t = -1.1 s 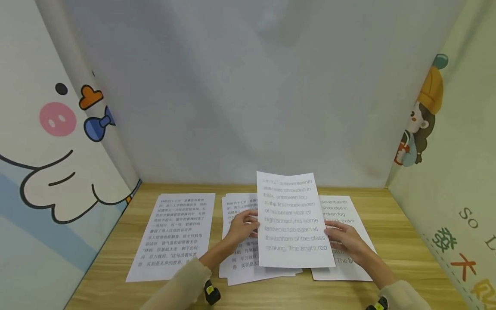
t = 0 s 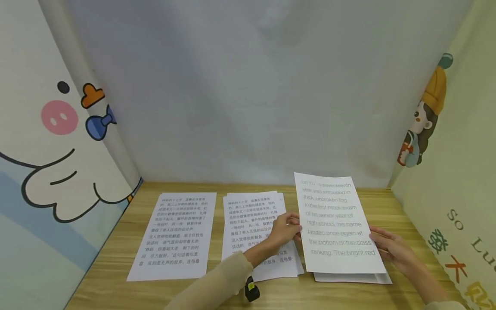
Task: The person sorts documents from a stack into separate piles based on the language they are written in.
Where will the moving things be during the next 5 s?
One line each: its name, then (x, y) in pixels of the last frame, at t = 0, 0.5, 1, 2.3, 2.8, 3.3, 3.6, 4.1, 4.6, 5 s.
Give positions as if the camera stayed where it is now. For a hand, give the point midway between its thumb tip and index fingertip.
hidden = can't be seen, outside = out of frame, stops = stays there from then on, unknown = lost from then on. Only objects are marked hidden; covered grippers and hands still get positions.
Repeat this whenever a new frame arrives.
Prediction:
white sheet with English text: (336, 222) (342, 226) (344, 234) (339, 235) stops
left hand: (295, 219) (303, 224) (304, 228) (278, 229) (245, 226) (219, 230) (221, 229) (225, 227) (225, 226) (227, 223)
right hand: (354, 226) (363, 230) (365, 234) (362, 235) (332, 228) (308, 224) (297, 224) (289, 224) stops

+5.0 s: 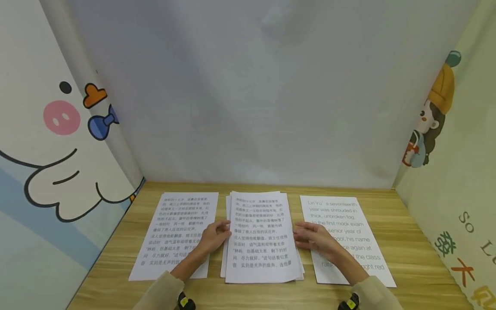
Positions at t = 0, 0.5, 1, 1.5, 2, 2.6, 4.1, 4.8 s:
white sheet with Chinese text: (260, 235) (261, 235) (262, 232) (261, 225) (258, 222) (245, 221) (187, 227) (179, 234)
left hand: (229, 223) (229, 225) (229, 226) (227, 218) (224, 216) (212, 213) (156, 219) (150, 226)
right hand: (290, 222) (285, 227) (287, 224) (287, 220) (286, 219) (274, 219) (218, 222) (210, 226)

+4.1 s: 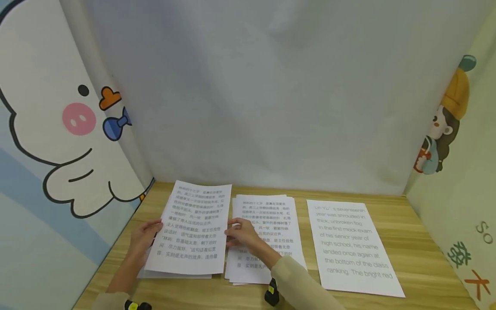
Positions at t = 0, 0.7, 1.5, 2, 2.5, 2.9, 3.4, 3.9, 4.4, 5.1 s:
white sheet with Chinese text: (193, 226) (186, 233) stops
left hand: (163, 218) (158, 225) (158, 222) (185, 220) (213, 227) (224, 231) (227, 230) (231, 231) stops
right hand: (223, 223) (215, 227) (226, 227) (242, 226) (268, 227) (291, 229) (297, 233) (295, 233) (295, 232) (292, 230)

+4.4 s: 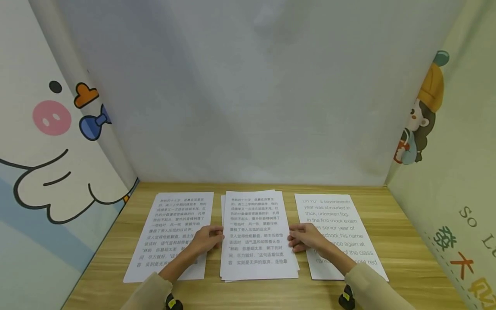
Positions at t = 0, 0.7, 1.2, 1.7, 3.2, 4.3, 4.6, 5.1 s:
white sheet with Chinese text: (256, 233) (255, 232) (256, 233) (257, 233) (245, 220) (201, 224) (191, 226) (179, 230)
left hand: (222, 227) (222, 229) (222, 230) (225, 229) (209, 216) (169, 218) (159, 220) (147, 224)
right hand: (285, 226) (282, 225) (283, 226) (285, 225) (274, 214) (233, 216) (223, 218) (212, 222)

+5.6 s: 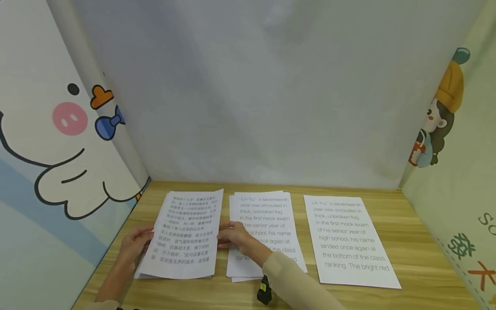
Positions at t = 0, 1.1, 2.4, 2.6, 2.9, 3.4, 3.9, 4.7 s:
left hand: (156, 227) (156, 222) (221, 219) (224, 221) (228, 227) (230, 226) (232, 225) (233, 222)
right hand: (217, 227) (226, 224) (285, 223) (289, 224) (291, 224) (291, 222) (288, 222) (291, 218)

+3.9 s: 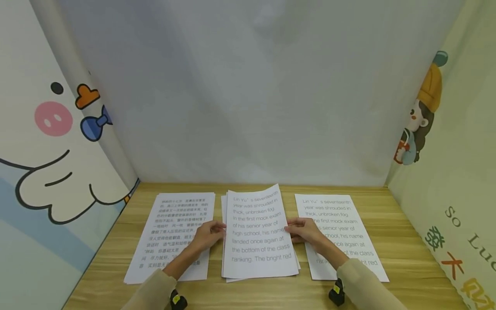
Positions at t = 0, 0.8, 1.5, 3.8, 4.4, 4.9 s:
white sheet with English text: (258, 231) (258, 226) (269, 221) (341, 231) (336, 234) (336, 234)
left hand: (224, 225) (225, 222) (233, 219) (305, 228) (298, 225) (285, 221)
right hand: (280, 221) (283, 216) (293, 214) (355, 220) (363, 227) (356, 222)

